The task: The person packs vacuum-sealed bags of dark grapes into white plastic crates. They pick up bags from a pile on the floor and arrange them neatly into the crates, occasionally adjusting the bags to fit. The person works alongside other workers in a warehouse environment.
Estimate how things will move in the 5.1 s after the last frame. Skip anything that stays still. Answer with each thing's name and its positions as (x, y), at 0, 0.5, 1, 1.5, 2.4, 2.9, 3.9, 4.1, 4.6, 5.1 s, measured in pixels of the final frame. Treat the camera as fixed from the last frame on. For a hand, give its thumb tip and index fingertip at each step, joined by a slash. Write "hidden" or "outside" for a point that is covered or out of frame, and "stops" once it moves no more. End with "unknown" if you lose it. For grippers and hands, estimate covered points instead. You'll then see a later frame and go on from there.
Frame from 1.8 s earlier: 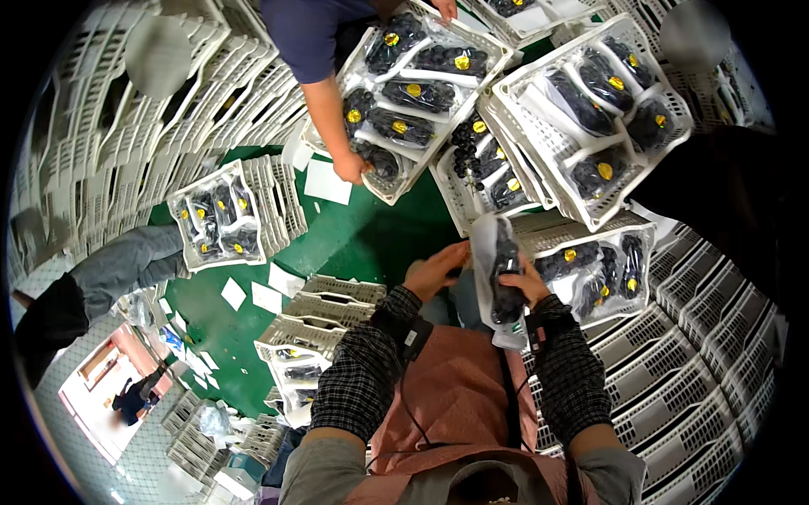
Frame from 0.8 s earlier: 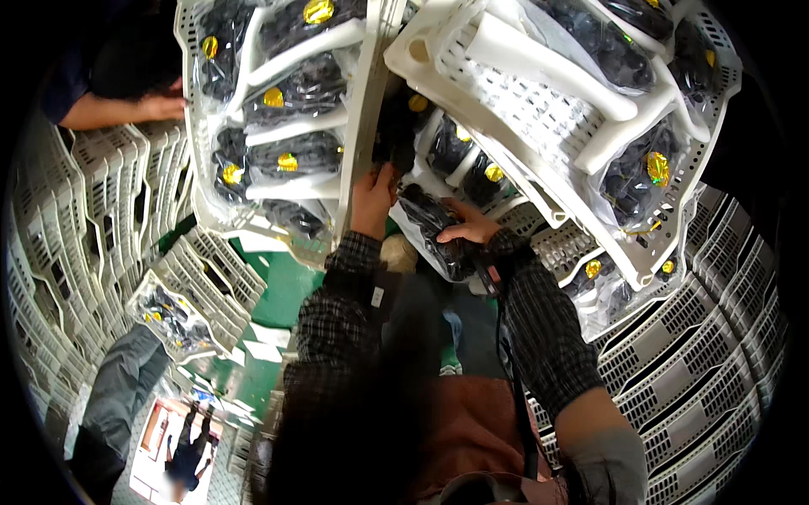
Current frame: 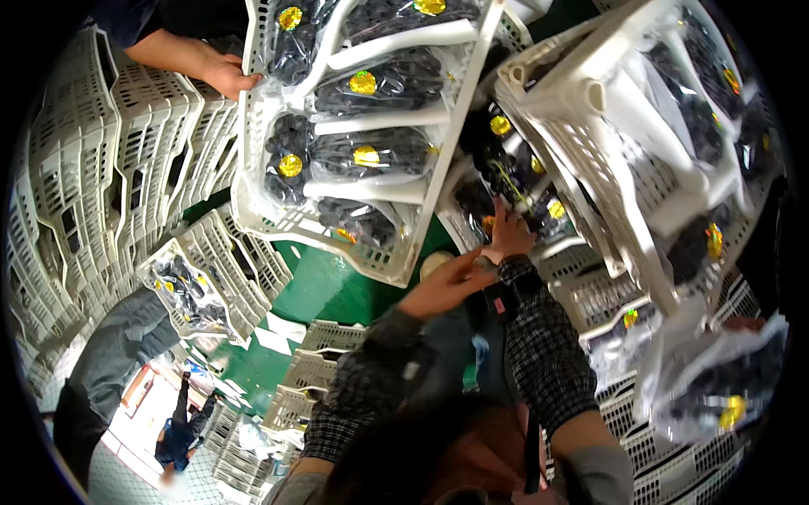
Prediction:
white plastic crate of bagged grapes: (358, 126) (358, 126) (358, 126) (358, 126) (379, 133) (320, 429) (309, 485) (309, 485) (309, 485) hidden
left hand: (479, 272)/(479, 255) (466, 313)/(467, 296) (505, 223)/(471, 214) (254, 287)/(264, 270) (298, 263)/(297, 265) (328, 499)/(316, 488) (331, 460)/(327, 461) (309, 456)/(299, 458) (437, 477)/(424, 453) (417, 426)/(405, 396)
right hand: (481, 243)/(501, 200) (499, 230)/(515, 207) (506, 253)/(510, 245) (474, 134)/(491, 132) outside (344, 175)/(337, 169) (333, 467)/(321, 451) (526, 413)/(569, 398) (739, 227)/(708, 202) (689, 107)/(675, 142)

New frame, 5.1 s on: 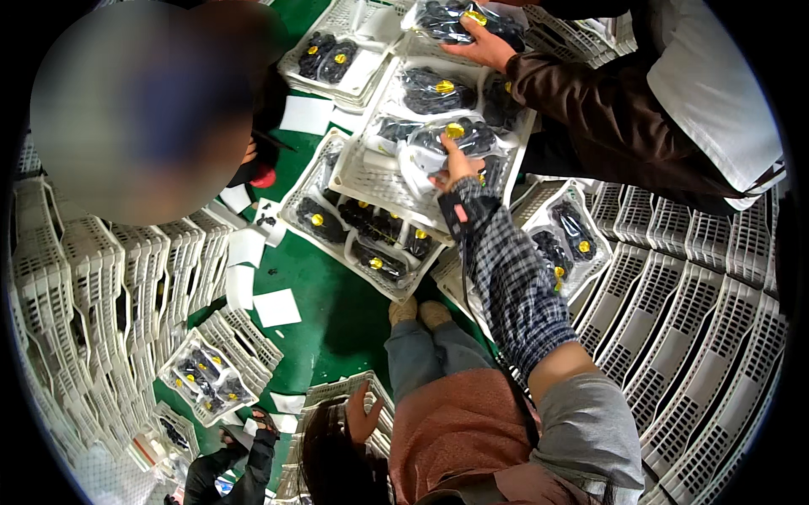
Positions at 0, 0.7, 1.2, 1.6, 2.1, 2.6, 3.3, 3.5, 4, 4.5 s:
bag of dark grapes with yellow sticker: (453, 139) (501, 234) (536, 253) (540, 269) (547, 279) (530, 281) (506, 269) (517, 272) (500, 286) (363, 425)
left hand: (382, 401)/(367, 383) (463, 245)/(463, 229) (489, 254)/(491, 249) (499, 270)/(492, 251) (499, 272)/(495, 256) (487, 273)/(488, 271) (478, 287)/(471, 257) (463, 277)/(469, 262) (480, 299)/(478, 289) (405, 374)/(395, 373)
right hand: (443, 138)/(463, 157) (499, 248)/(495, 231) (513, 288)/(521, 250) (519, 296)/(531, 255) (536, 292)/(545, 262) (523, 281)/(530, 261) (507, 317)/(512, 311) (515, 316)/(515, 303) (534, 330)/(537, 316) (477, 372)/(463, 348)

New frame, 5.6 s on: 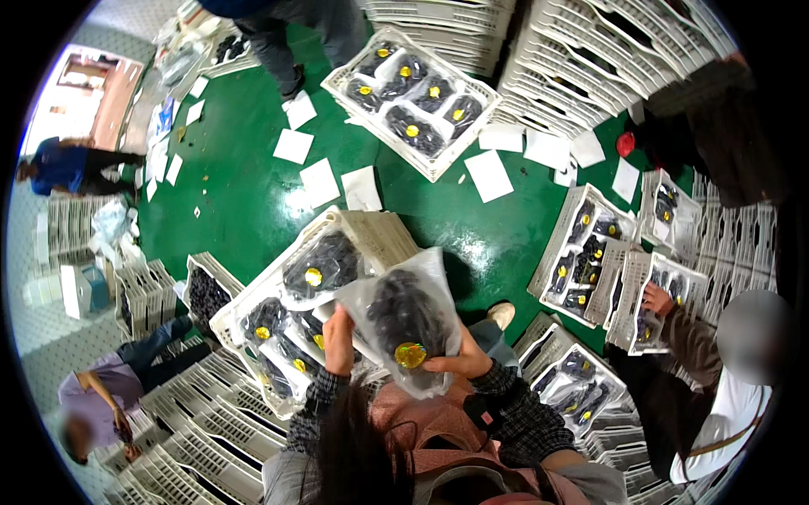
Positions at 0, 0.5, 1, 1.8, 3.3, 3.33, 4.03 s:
bag of dark grapes with yellow sticker: (404, 322) (540, 309) (521, 293) (696, 331) (693, 305) stops
white plastic crate of bagged grapes: (664, 303) (664, 303) (664, 303) (664, 303) (658, 320) (660, 320) (585, 381)
left hand: (356, 312)/(369, 298) (540, 326)/(529, 300) (539, 290)/(535, 279) (653, 313)/(666, 293) (672, 275)/(663, 274) (673, 274)/(664, 273) (458, 405)/(458, 415)
right hand: (425, 364)/(427, 301) (547, 350)/(560, 306) (561, 328)/(559, 321) (680, 336)/(694, 342) (624, 371)/(626, 372) (624, 374)/(626, 375) (652, 354)/(653, 352)

